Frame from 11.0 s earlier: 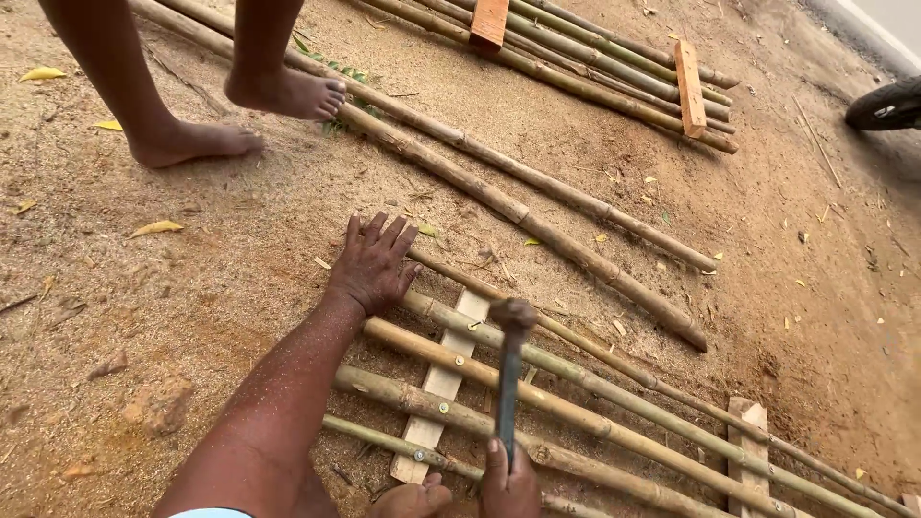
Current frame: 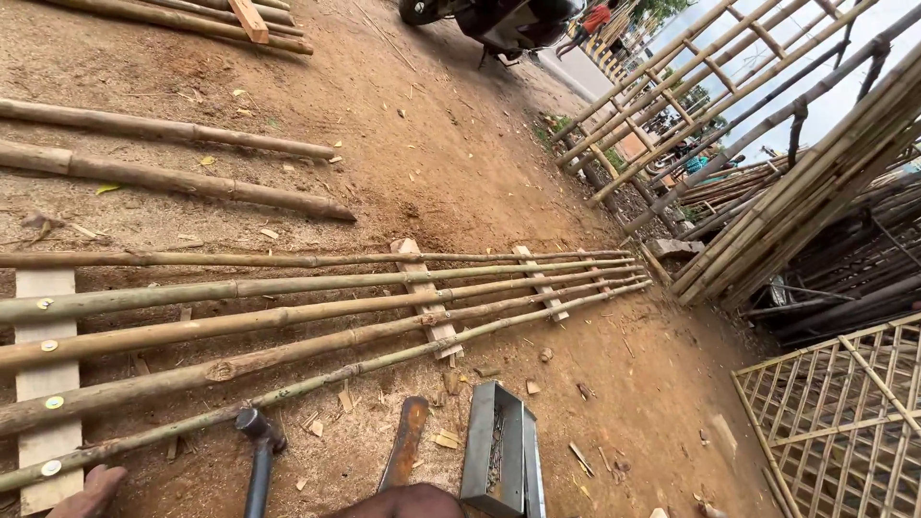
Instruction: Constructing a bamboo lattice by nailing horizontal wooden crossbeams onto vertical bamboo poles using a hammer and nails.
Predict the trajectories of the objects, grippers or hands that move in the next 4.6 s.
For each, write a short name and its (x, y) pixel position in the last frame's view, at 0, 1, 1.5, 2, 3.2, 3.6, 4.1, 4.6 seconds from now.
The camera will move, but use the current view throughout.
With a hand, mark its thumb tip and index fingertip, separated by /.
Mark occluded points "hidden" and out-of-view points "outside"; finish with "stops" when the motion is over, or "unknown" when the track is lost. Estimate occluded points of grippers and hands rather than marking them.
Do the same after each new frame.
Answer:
ball-peen hammer: (260, 460) hidden hidden hidden (83, 264) (104, 267) (201, 250) (155, 231)
nail with washer: hidden hidden (32, 230) (44, 242) (31, 248) (38, 251) (30, 255) (30, 255)
left hand: (63, 478)/(80, 440) (197, 462)/(205, 440) (38, 241)/(29, 243) (56, 251)/(57, 254) (38, 251)/(45, 255) (37, 251)/(44, 258) outside outside

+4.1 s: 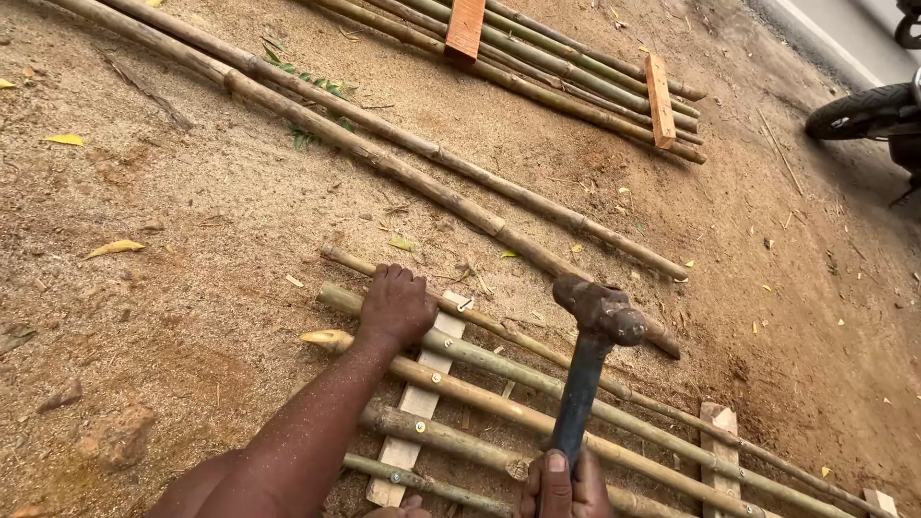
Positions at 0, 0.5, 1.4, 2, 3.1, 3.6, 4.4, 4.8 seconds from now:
ball-peen hammer: (583, 377) (563, 350) (549, 345) (725, 194) (507, 188) (515, 188) (597, 267) (548, 293)
left hand: (428, 296)/(413, 292) (425, 296)/(411, 293) (427, 295)/(411, 295) (423, 288)/(405, 272) (431, 290)/(419, 269) (431, 286)/(421, 264) stops
right hand: (559, 447)/(547, 448) (547, 418)/(532, 431) (538, 401)/(529, 410) (658, 254)/(622, 266) (467, 231)/(467, 257) (471, 230)/(464, 264) (496, 266)/(492, 283) (555, 334)/(528, 354)

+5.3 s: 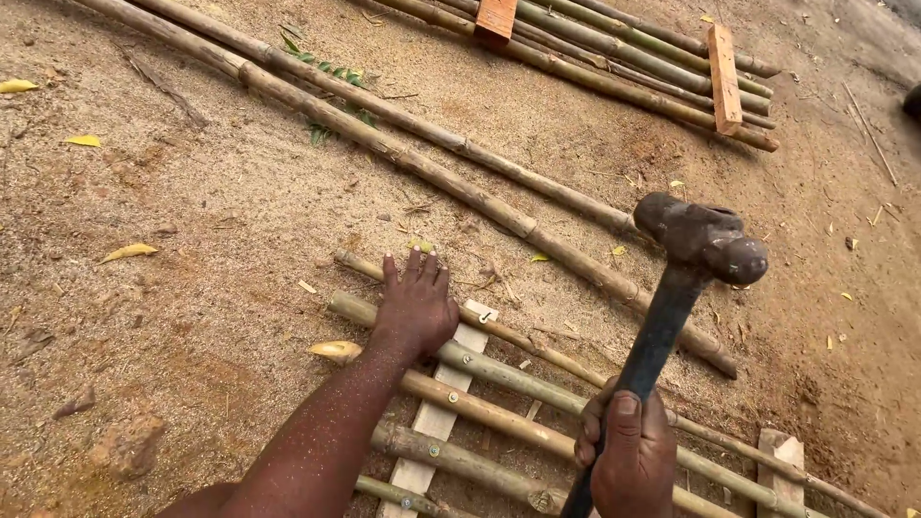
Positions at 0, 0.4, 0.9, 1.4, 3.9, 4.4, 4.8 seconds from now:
ball-peen hammer: (659, 331) (774, 313) (600, 352) (576, 325) hidden hidden hidden
bamboo lattice with crossbeams: (568, 450) (568, 450) (568, 450) (568, 450) (630, 486) outside (589, 509)
left hand: (456, 295)/(442, 265) (451, 295)/(439, 267) (448, 298)/(438, 268) (453, 296)/(439, 264) (379, 442)/(381, 427) (413, 346)/(401, 331) (416, 321)/(400, 285)
right hand: (612, 393)/(590, 405) (696, 390)/(654, 399) (590, 415)/(569, 438) (594, 340)/(586, 373) unknown

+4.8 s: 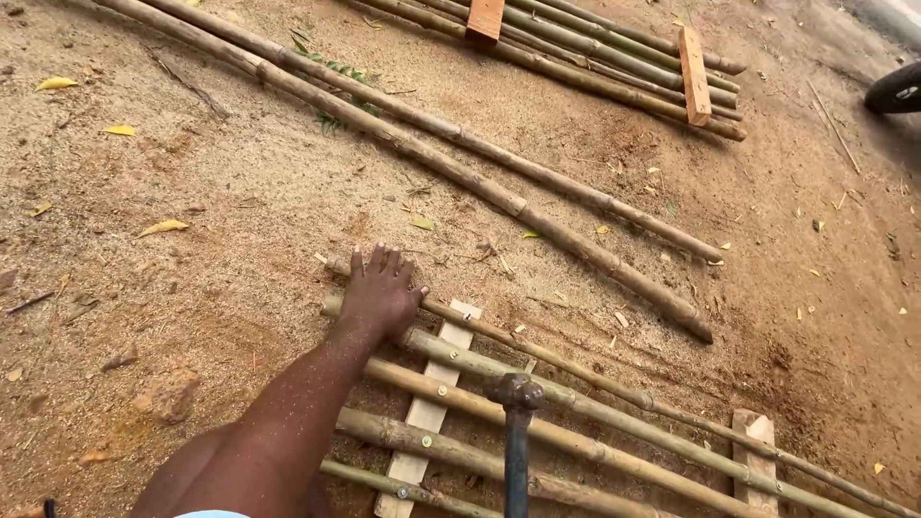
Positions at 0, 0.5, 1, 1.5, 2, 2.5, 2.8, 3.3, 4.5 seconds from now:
ball-peen hammer: hidden (502, 354) (629, 300) (628, 261) (576, 290) (601, 262) (596, 281) (595, 289) (614, 352)
left hand: (426, 278)/(410, 249) (429, 283)/(412, 254) (427, 281)/(409, 249) (439, 293)/(413, 248) stops

